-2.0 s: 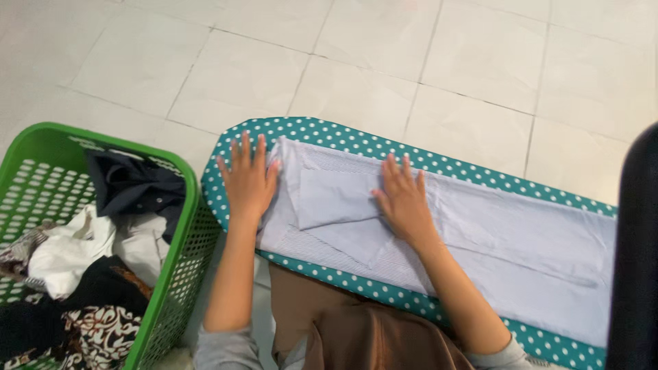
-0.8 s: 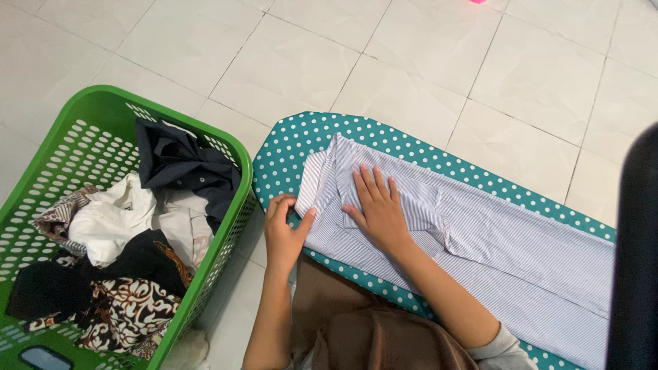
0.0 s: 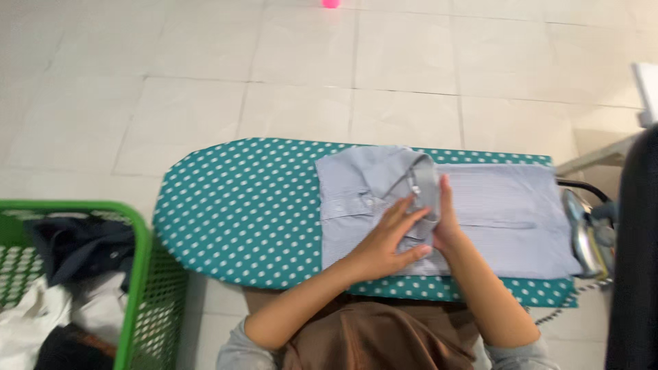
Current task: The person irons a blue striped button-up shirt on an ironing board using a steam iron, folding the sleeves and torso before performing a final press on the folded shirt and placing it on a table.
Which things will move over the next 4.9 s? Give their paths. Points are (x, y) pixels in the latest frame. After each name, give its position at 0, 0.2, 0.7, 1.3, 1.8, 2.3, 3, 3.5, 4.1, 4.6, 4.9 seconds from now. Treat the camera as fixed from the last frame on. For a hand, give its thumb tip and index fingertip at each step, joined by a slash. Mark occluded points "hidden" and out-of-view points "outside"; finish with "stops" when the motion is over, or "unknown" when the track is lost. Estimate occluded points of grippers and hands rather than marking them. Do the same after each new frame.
blue striped button-up shirt: (416, 211) (440, 214) (454, 216) (458, 218) (385, 213) (393, 213) (390, 205) (393, 197) (385, 198) stops
gray steam iron: (590, 234) (590, 234) (590, 234) (590, 234) (590, 234) (590, 234) (590, 234) (590, 234) (587, 216) (591, 224) (516, 222)
left hand: (427, 253)/(425, 209) (489, 260)/(498, 223) (530, 260)/(546, 234) (384, 206)/(366, 208) (303, 181)/(291, 174) (325, 155)/(317, 154) (315, 156)/(307, 147) (339, 194)/(323, 168) (514, 258)/(534, 235) (473, 246)/(487, 225) (340, 183)/(336, 161)
right hand: (446, 182)/(406, 189) (520, 192)/(471, 194) (572, 205)/(540, 202) (531, 213)/(561, 203) (493, 212)/(503, 196) (484, 171)/(490, 173) (472, 162)/(479, 155) (464, 218)/(468, 195) (596, 213)/(635, 193) (596, 202)/(633, 205) (514, 222)/(532, 203)

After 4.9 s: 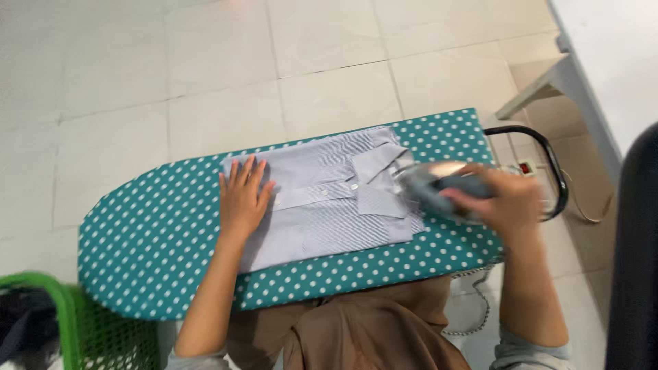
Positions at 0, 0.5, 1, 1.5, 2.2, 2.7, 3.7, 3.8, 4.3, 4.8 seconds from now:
gray steam iron: (452, 191) (380, 217) (363, 219) (354, 227) (293, 241) (275, 160) (273, 141) (280, 161) (279, 150) (268, 143)
left hand: (275, 186)/(267, 164) (270, 180)/(259, 156) (269, 180)/(258, 156) (252, 175)/(248, 159) (247, 175)/(242, 158) (204, 164)/(201, 150) (211, 166)/(211, 150) (220, 168)/(223, 150) (234, 171)/(221, 151) (238, 173)/(215, 153)
right hand: (445, 193)/(461, 169) (346, 215)/(365, 200) (329, 225)/(346, 207) (324, 234)/(340, 210) (265, 265)/(273, 239) (258, 175)/(257, 154) (243, 140)/(256, 121) (253, 167)/(266, 147) (253, 153)/(265, 136) (238, 144)/(263, 131)

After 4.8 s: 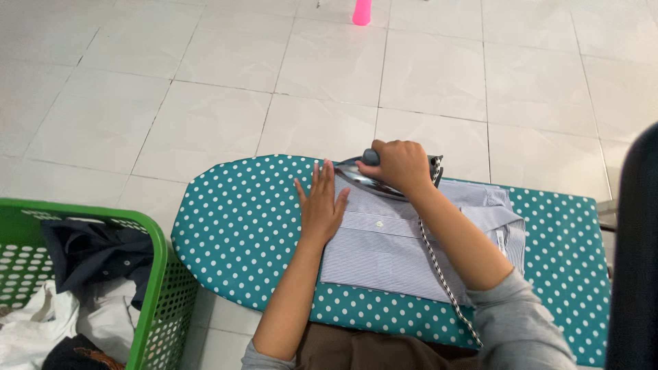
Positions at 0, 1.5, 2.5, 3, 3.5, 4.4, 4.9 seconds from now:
gray steam iron: (387, 172) (528, 240) (540, 289) (527, 279) (526, 283) (551, 249) (648, 275)
left hand: (347, 190)/(328, 165) (451, 243)/(453, 210) (445, 229)/(452, 210) (444, 228)/(451, 209) (445, 228)/(452, 209) (445, 227)/(454, 209) (464, 234)/(465, 210)
right hand: (358, 164)/(383, 159) (491, 208)/(521, 215) (488, 264)/(520, 271) (477, 260)/(506, 268) (474, 263)/(505, 273) (509, 221)/(536, 228) (630, 249)/outside

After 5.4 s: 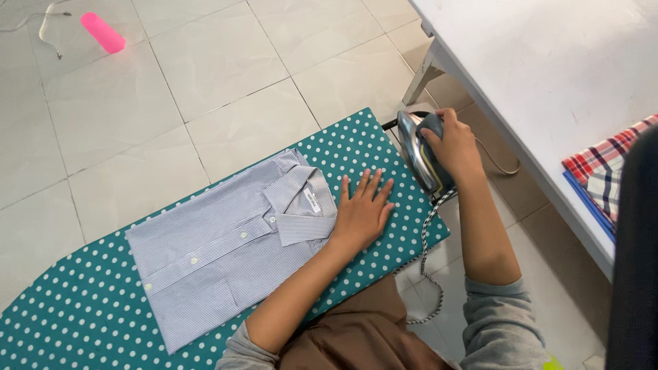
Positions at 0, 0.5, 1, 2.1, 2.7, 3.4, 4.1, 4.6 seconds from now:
blue striped button-up shirt: (234, 244) (234, 244) (234, 244) (241, 222) (243, 216) (240, 252) (396, 315) (646, 347)
gray steam iron: (428, 152) (443, 133) stops
left hand: (392, 206)/(392, 180) (320, 256)/(313, 228) (257, 314)/(244, 292) (170, 275)/(163, 263) (158, 248)/(135, 244) (157, 264)/(139, 245) (306, 263)/(296, 228) (560, 254)/(557, 218)
right hand: (424, 131)/(439, 115) (342, 245)/(338, 214) (316, 285)/(305, 271) (324, 169)/(348, 155) (306, 176)/(319, 162) (320, 210)/(323, 191) (499, 304)/(507, 280) outside

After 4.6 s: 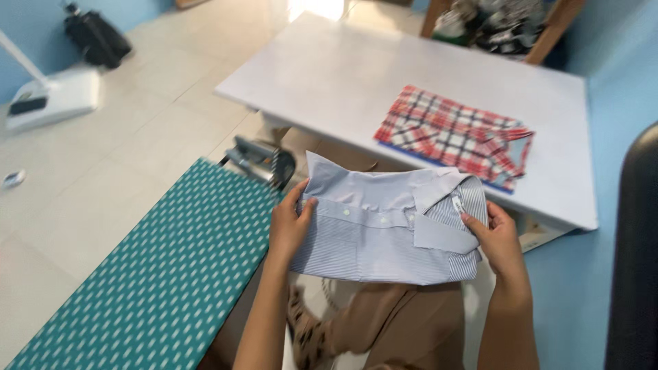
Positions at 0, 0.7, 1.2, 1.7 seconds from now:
blue striped button-up shirt: (389, 223) (460, 116) (444, 112) (449, 105)
left hand: (317, 198)/(306, 179) (394, 85)/(394, 73) (382, 94)/(374, 82) (426, 100)/(422, 85)
right hand: (464, 214)/(467, 201) (535, 135)/(542, 126) (510, 125)/(521, 116) (486, 114)/(498, 99)

